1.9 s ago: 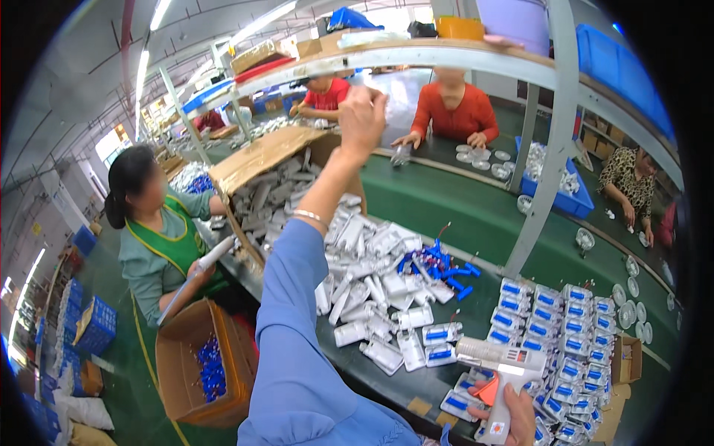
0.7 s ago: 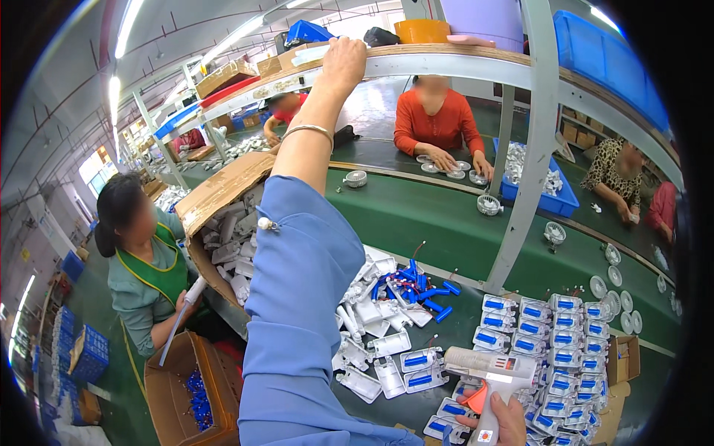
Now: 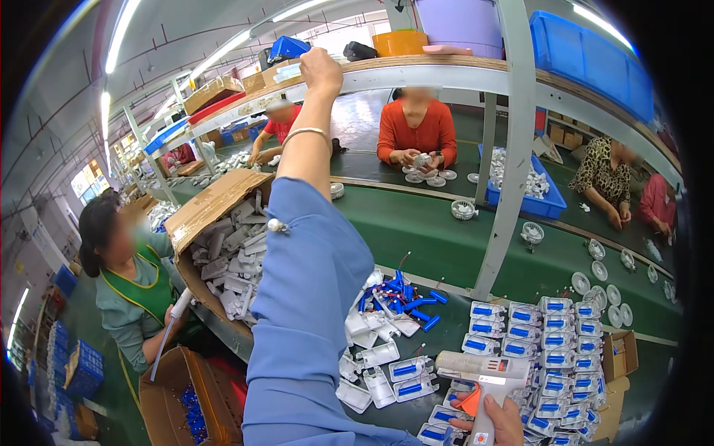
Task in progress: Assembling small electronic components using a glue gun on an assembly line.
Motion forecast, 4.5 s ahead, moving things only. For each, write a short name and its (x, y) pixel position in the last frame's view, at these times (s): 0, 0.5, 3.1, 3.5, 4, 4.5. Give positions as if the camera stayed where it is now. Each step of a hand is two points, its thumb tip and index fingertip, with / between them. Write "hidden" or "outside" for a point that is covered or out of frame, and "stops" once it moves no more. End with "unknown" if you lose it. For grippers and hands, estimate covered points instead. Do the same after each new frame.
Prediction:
white hot glue gun with orange trigger: (492, 379) (489, 376) (470, 404) (470, 403) (481, 400) (486, 394)
long translucent glue stick: hidden hidden (575, 378) (571, 368) (560, 388) (575, 374)
left hand: (326, 59)/(324, 59) (321, 63)/(315, 65) (614, 382)/(610, 343) (591, 390)/(590, 359) (548, 381)/(548, 358) (543, 383)/(546, 367)
right hand: (484, 410)/(481, 398) (470, 423)/(483, 388) (453, 428)/(447, 416) (456, 429)/(450, 412) (470, 421)/(462, 407) (477, 416)/(469, 405)

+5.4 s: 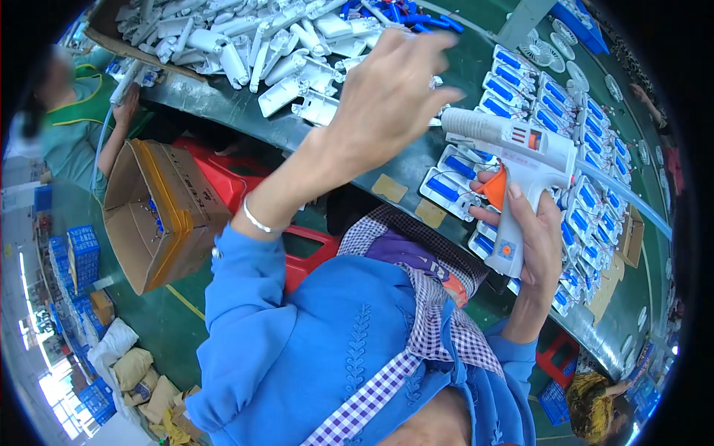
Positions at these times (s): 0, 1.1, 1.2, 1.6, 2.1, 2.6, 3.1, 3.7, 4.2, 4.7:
white hot glue gun with orange trigger: (528, 154) (519, 141) (519, 142) (520, 153) (528, 161) (579, 183) (627, 222) (639, 272) (634, 259) (621, 231)
long translucent glue stick: (628, 195) (612, 163) (612, 165) (613, 176) (622, 213) (625, 257) (630, 305) (628, 348) (629, 338) (630, 314)
white casing fitted with blue battery: (414, 89) (414, 89) (414, 89) (414, 89) (414, 89) (423, 89) (422, 92) (559, 93) (560, 95) hidden
white casing fitted with blue battery: hidden (421, 119) (421, 119) (424, 117) (418, 117) (425, 118) (425, 120) (554, 103) (554, 107) hidden
left hand: (455, 95)/(452, 52) (417, 133)/(408, 83) (417, 133)/(408, 83) (417, 131)/(409, 85) (413, 111)/(402, 97) (412, 101)/(406, 96) (409, 101)/(402, 98) (548, 78)/(550, 76) (550, 88)/(554, 87) (477, 90)/(469, 84)
right hand: (516, 180)/(500, 165) (507, 166)/(496, 162) (507, 167)/(496, 163) (511, 178)/(498, 173) (524, 189)/(503, 170) (583, 210)/(561, 171) (627, 263)/(615, 212) (626, 313)/(626, 268) (621, 303)/(621, 259) (613, 272)/(606, 234)

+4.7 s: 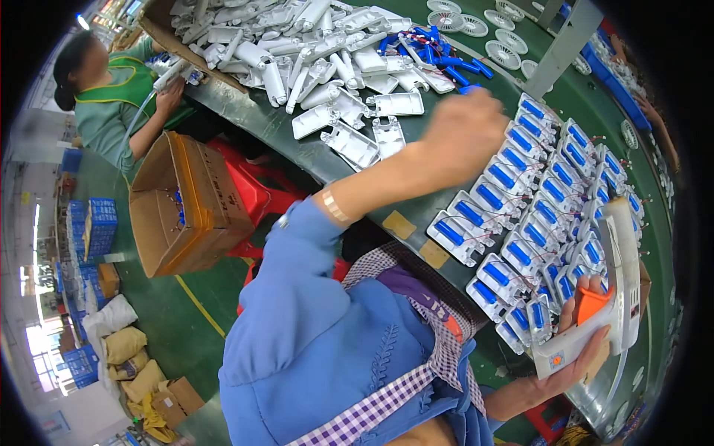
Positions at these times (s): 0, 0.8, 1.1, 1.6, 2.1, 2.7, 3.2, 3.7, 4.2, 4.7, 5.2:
white hot glue gun with orange trigger: (620, 284) (599, 252) (598, 250) (596, 247) (585, 239) (589, 249) (582, 248) (557, 211) (500, 164) (490, 154) (514, 166)
long translucent glue stick: (619, 370) (623, 355) (623, 352) (625, 353) (623, 337) (625, 346) (624, 343) (628, 291) (598, 182) (587, 164) (603, 189)
white plastic casing: (396, 104) (396, 104) (410, 100) (434, 129) (432, 136) stops
white plastic casing: (389, 137) (405, 142) (424, 150) (457, 164) (447, 166) stops
blue battery with wire lead: hidden hidden hidden hidden hidden (486, 74) (442, 20) (398, 172) (406, 212) stops
left hand: (492, 136)/(485, 129) (431, 136)/(417, 129) (420, 129)/(418, 121) (434, 152)/(449, 145) (438, 154)/(457, 140) (470, 83)/(469, 84) (449, 27)/(443, 16) (384, 172)/(390, 166) (398, 217)/(394, 209) (399, 218)/(400, 204) (400, 216)/(401, 201)
right hand: (607, 326)/(606, 287) (588, 298)/(582, 256) (585, 296)/(582, 254) (586, 291)/(578, 256) (579, 287)/(570, 251) (580, 293)/(571, 259) (572, 287)/(564, 255) (551, 240)/(542, 217) (489, 187)/(481, 178) (474, 182)/(472, 181) (501, 189)/(495, 183)

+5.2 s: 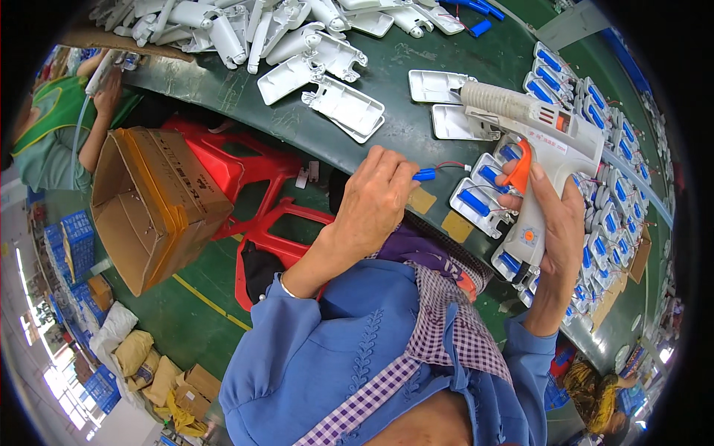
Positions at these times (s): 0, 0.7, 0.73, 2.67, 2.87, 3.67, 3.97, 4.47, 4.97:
white hot glue gun with orange trigger: (548, 134) (547, 138) (546, 139) (558, 132) (556, 122) (544, 118) (548, 128) (556, 141) (556, 149)
long translucent glue stick: (641, 185) (638, 192) (638, 193) (674, 218) (674, 234) (656, 187) (657, 196) (661, 226) (660, 237)
blue battery with wire lead: (421, 175) (446, 63) (445, 64) (425, 87) (425, 87) (441, 87) (442, 86) (434, 89) (434, 89)
left hand: (410, 183)/(412, 168) (434, 69)/(427, 58) (436, 68)/(429, 58) (643, 264)/(650, 246) (620, 211)/(622, 191) (433, 83)/(429, 76) (432, 81)/(429, 76) (465, 23)/(465, 20) (496, 10)/(496, 5)
right hand: (537, 162)/(522, 147) (534, 166)/(518, 153) (535, 167)/(519, 152) (550, 226)/(576, 205) (522, 230)/(542, 202) (534, 148)/(518, 137) (536, 160)/(522, 149) (547, 171)/(529, 149) (547, 181)/(528, 155)

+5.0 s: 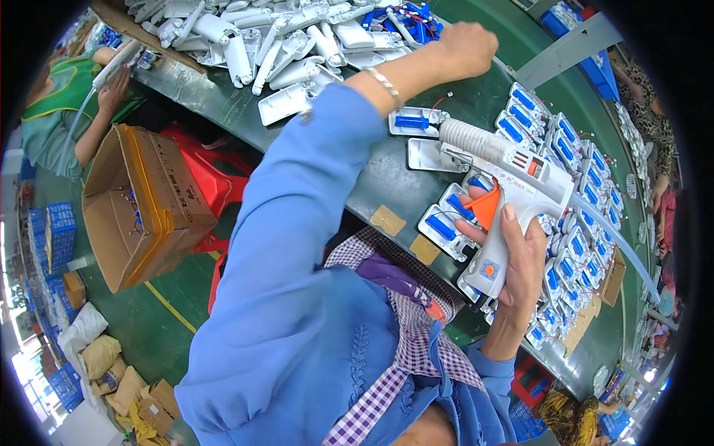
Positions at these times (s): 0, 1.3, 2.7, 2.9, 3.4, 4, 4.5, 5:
white hot glue gun with orange trigger: (519, 175) (528, 205) (530, 210) (533, 210) (533, 202) (523, 190) (523, 189) (526, 203)
long translucent glue stick: (624, 242) (611, 248) (617, 262) (623, 272) (632, 292) (620, 241) (621, 241) (625, 261)
blue battery with wire lead: hidden (403, 152) (436, 153) (435, 152) (431, 148) (433, 151) stops
left hand: (480, 53)/(481, 49) (396, 164)/(392, 150) (429, 151)/(427, 140) (473, 160)/(471, 142) (596, 295)/(599, 281) (423, 168)/(420, 156) (420, 170)/(414, 162) (420, 169)/(415, 162)
right hand: (508, 203)/(494, 183) (515, 229)/(502, 216) (520, 237)/(508, 217) (522, 240)/(513, 218) (511, 285)/(521, 266) (514, 218)/(501, 204) (514, 218)/(503, 205) (515, 232)/(506, 222)

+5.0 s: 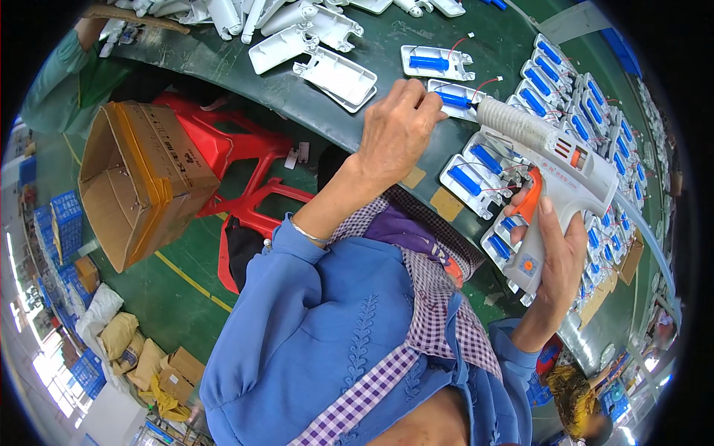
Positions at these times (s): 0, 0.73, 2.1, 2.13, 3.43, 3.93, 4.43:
white hot glue gun with orange trigger: (560, 164) (572, 178) (650, 259) (650, 264) (628, 213) (621, 204) (617, 197)
long translucent glue stick: (658, 251) (638, 260) (635, 335) (634, 337) (633, 318) (633, 316) (634, 310)
white plastic casing: (436, 64) (436, 64) (543, 79) (559, 86) hidden hidden hidden
white plastic casing: (457, 100) (453, 101) (524, 105) (539, 109) hidden hidden hidden
blue battery with wire lead: (430, 64) (430, 64) (543, 77) (558, 84) hidden hidden hidden
blue battery with wire lead: (453, 100) (445, 100) (516, 98) (531, 104) hidden hidden hidden
white plastic casing: (337, 75) (337, 75) (337, 75) (337, 75) (341, 73) (442, 74) (408, 65)
white plastic casing: (349, 98) (349, 98) hidden hidden (354, 92) (443, 102) (432, 97)
left hand: (439, 116)/(433, 107) (430, 87)/(421, 82) (493, 74)/(495, 69) (512, 78)/(516, 74) (374, 82)/(349, 47) (432, 88)/(445, 68) (410, 75)/(421, 64)
right hand: (548, 195)/(536, 181) (576, 210)/(550, 178) (641, 292)/(637, 239) (641, 299)/(639, 249) (623, 258)/(615, 216) (616, 252)/(606, 206) (613, 247)/(602, 201)

